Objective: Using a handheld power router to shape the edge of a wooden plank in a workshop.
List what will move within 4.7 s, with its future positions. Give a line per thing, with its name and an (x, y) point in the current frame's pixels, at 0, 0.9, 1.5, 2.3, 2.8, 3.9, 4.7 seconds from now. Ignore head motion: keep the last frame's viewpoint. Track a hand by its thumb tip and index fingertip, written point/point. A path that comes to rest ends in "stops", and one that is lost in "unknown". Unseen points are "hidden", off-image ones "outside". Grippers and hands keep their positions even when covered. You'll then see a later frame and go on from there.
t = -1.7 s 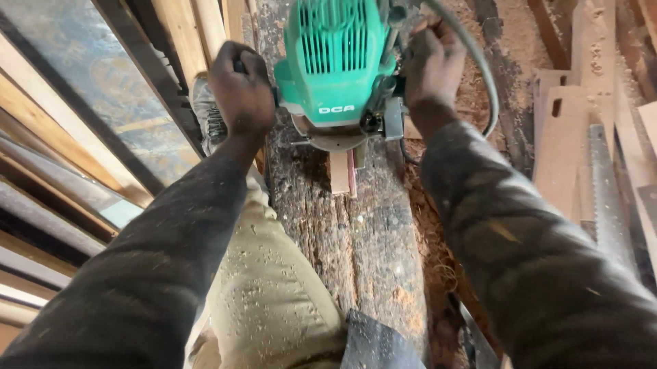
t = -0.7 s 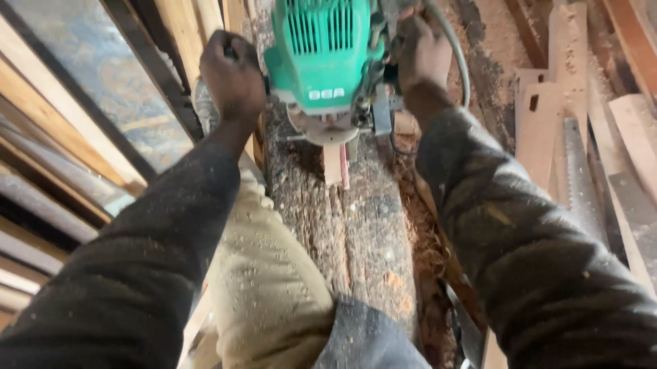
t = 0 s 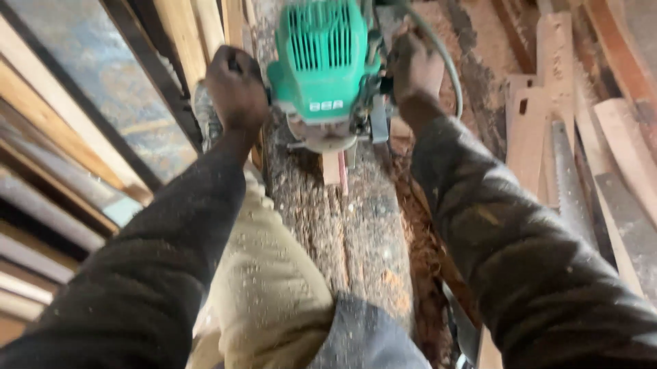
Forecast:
green DCA power router: (323, 72) (325, 76) (326, 88) (329, 86) (329, 82) (320, 46) (325, 63)
left hand: (241, 51)/(252, 58) (243, 61)/(250, 70) (246, 67)/(257, 76) (249, 69)/(258, 82) (243, 59)/(253, 69) (236, 32)/(248, 42) (244, 38)/(256, 51)
right hand: (403, 36)/(400, 47) (408, 46)/(401, 37) (405, 52)/(397, 50) (405, 60)/(409, 68) (411, 44)/(412, 42) (403, 23)/(398, 19) (403, 32)/(398, 33)

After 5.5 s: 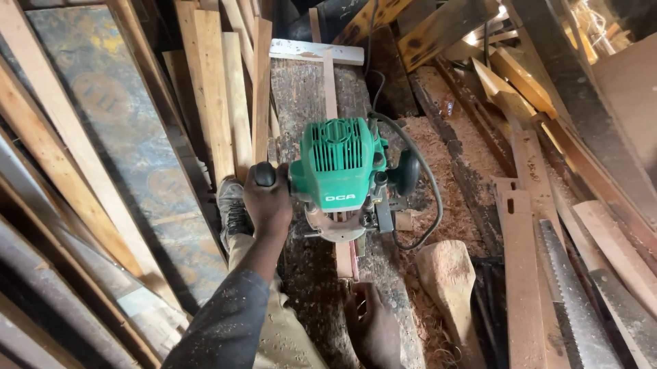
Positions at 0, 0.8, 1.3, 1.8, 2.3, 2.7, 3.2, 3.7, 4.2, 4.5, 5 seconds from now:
green DCA power router: (339, 176) (329, 116) (298, 141) (297, 209) (323, 230) (363, 230) (339, 154) (332, 95) (327, 72) stops
narrow wooden plank with slot: (343, 251) (336, 197) (352, 211) (365, 224) (357, 212) (335, 201) stops
left hand: (287, 165)/(279, 175) (277, 108)/(270, 110) (265, 153)/(254, 143) (258, 230)/(251, 206) (270, 234)/(261, 219) (286, 218)/(285, 217) (281, 156)/(273, 154) (277, 92)/(272, 80) (264, 47)/(271, 67) (269, 56)/(277, 72) (270, 53)/(274, 70)
right hand: (350, 297)/(351, 296) (313, 253)/(338, 260) unknown

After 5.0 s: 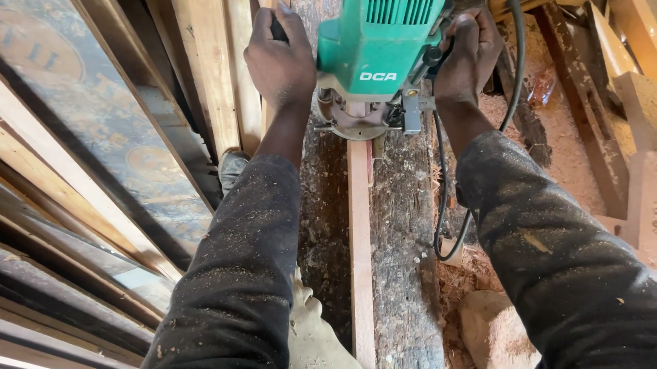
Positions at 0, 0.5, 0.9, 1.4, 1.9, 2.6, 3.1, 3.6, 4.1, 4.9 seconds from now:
green DCA power router: (380, 56) (378, 60) (380, 56) (381, 52) (381, 50) (382, 39) (378, 41) (377, 50) (376, 62) (375, 59)
left hand: (280, 9)/(287, 40) (283, 14)/(290, 24) (283, 14)/(296, 39) (283, 11)/(295, 38) (286, 12)/(301, 35) outside (277, 1)/outside (281, 14)/(299, 16) (287, 27)/(303, 33) (286, 23)/(301, 25)
right hand: (466, 19)/(456, 35) (464, 25)/(452, 34) (460, 23)/(453, 38) (462, 22)/(453, 38) (456, 22)/(449, 45) (469, 4)/(464, 27) (468, 3)/(459, 29) (464, 6)/(451, 40) (460, 17)/(443, 44) (461, 16)/(440, 40)

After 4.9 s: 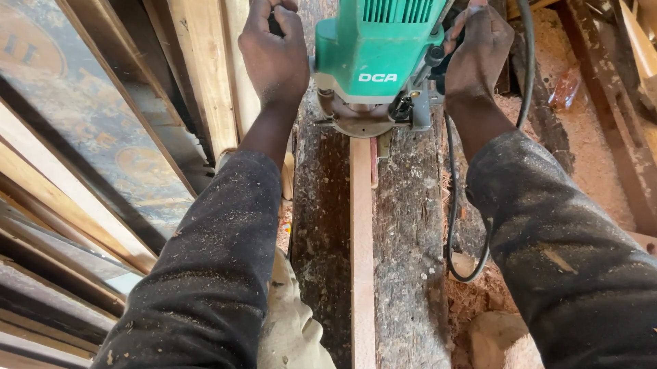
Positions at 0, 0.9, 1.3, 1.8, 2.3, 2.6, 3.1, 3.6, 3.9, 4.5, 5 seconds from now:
green DCA power router: (380, 55) (376, 50) (378, 57) (378, 57) (374, 51) (373, 50) (380, 41) (390, 46) (384, 48) (380, 46) (374, 62)
left hand: (277, 12)/(295, 15) (278, 4)/(288, 22) (277, 9)/(275, 38) (280, 12)/(274, 44) (276, 2)/(274, 36) outside/(277, 32) outside outside outside/(288, 2) (263, 1)/(283, 6) (269, 12)/(274, 39)
right hand: (479, 6)/(454, 35) (472, 3)/(457, 28) (474, 5)/(458, 29) (474, 7)/(463, 27) (468, 0)/(454, 30) outside/(451, 28) outside/(460, 24) outside/(472, 30) outside/(468, 27) outside/(464, 28) (478, 8)/(452, 46)

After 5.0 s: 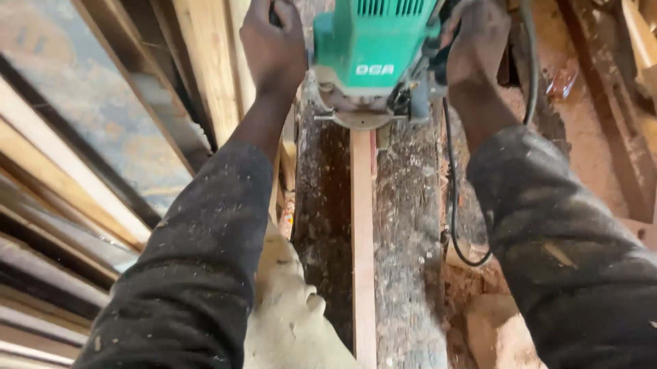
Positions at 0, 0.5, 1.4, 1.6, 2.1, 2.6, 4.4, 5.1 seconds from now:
green DCA power router: (376, 49) (380, 47) (378, 43) (386, 32) (381, 28) (383, 35) (380, 26) (388, 18)
left hand: (276, 1)/(280, 28) outside/(294, 12) (280, 4)/(296, 16) outside/(285, 6) outside/(287, 4) outside/(291, 8) outside/(298, 20) outside/(310, 10)
right hand: outside/(451, 34) (475, 2)/(451, 34) outside/(446, 38) outside/(466, 18) outside/(460, 20) outside/(462, 14) outside/(442, 34) outside/(456, 14)

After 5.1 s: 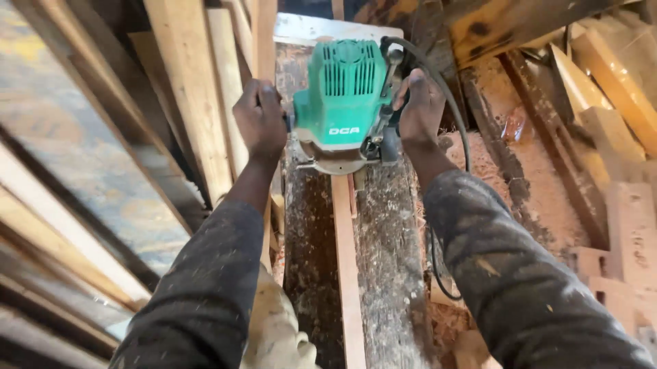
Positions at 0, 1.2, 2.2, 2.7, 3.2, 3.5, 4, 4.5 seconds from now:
left hand: (263, 85)/(278, 103) (258, 68)/(274, 88) (264, 74)/(278, 89) (261, 70)/(275, 89) (267, 71)/(280, 91) (264, 66)/(277, 85) (267, 72)/(280, 93) (270, 72)/(284, 95)
right hand: (418, 71)/(403, 96) (421, 64)/(408, 85) (420, 64)/(412, 74) (417, 61)/(404, 83) (411, 67)/(397, 86) (422, 60)/(412, 78) (434, 67)/(426, 62) (429, 66)/(418, 71)

